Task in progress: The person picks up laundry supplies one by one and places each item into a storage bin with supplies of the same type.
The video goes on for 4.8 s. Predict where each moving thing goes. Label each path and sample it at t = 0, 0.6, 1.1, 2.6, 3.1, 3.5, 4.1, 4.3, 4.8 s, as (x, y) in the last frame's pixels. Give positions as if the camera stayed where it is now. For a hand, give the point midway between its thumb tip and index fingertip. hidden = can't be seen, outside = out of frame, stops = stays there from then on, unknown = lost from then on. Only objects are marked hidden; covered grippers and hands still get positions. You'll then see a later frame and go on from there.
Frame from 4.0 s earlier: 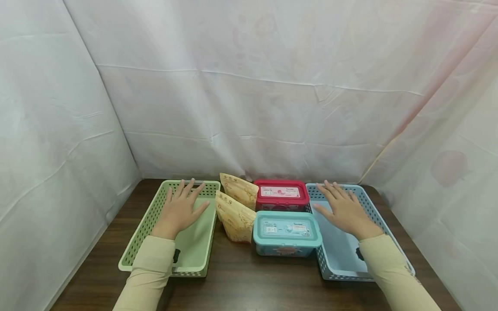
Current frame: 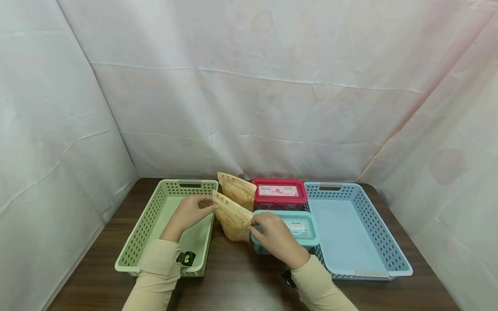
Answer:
yellow stand-up pouch with red trim: (233, 218) (233, 217) (233, 213) (232, 198) (231, 197) (230, 196) (229, 193) (229, 193) (222, 193)
left hand: (215, 205) (216, 205) (215, 198) (209, 183) (207, 184) (206, 184) (201, 181) (200, 181) (191, 182)
right hand: (247, 230) (247, 228) (247, 225) (251, 203) (252, 197) (254, 191) (254, 186) (254, 185) (247, 185)

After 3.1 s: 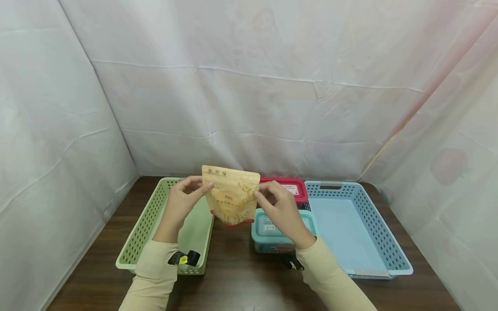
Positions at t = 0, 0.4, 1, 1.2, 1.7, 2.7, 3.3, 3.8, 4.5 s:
yellow stand-up pouch with red trim: (231, 196) (230, 195) (230, 192) (230, 192) (222, 192) (193, 194) (182, 193) stops
left hand: (208, 183) (206, 183) (201, 180) (200, 180) (191, 180) (161, 184) (150, 183) (151, 187) (156, 186)
right hand: (252, 196) (254, 190) (254, 185) (255, 184) (247, 183) (216, 185) (204, 185) (201, 186) (200, 187)

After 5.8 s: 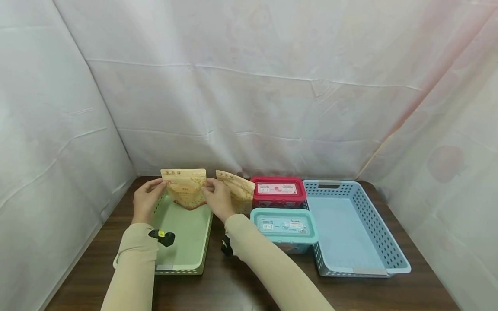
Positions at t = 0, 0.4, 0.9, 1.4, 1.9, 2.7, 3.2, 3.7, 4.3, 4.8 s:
left hand: (160, 181) (161, 179) (159, 179) (159, 178) (161, 174) (171, 176) (183, 178) (195, 178) (209, 178) (211, 177)
right hand: (200, 184) (199, 183) (201, 183) (201, 183) (200, 184) (206, 187) (224, 186) (233, 187) (247, 189) (253, 185)

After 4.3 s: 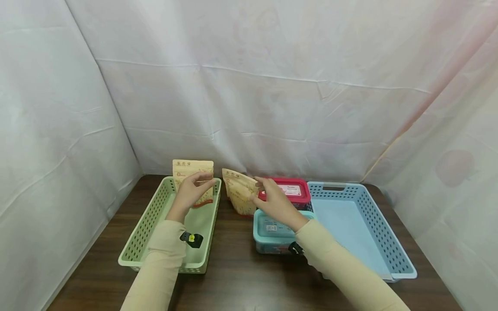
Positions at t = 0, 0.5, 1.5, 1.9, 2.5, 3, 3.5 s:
right hand: (251, 189) (256, 185) (256, 199) (256, 199) (257, 198) (257, 196) (258, 190)

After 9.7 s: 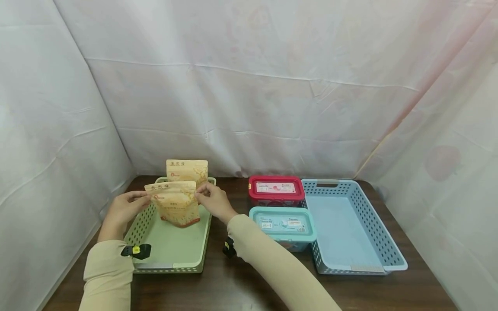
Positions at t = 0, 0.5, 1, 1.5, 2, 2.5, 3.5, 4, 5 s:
left hand: (146, 196) (145, 198) (145, 198) (147, 197) (146, 192) (142, 185) (155, 183) (170, 185) (216, 196)
right hand: (192, 195) (192, 197) (191, 198) (189, 197) (190, 193) (193, 187) (199, 190) (222, 193) (258, 206)

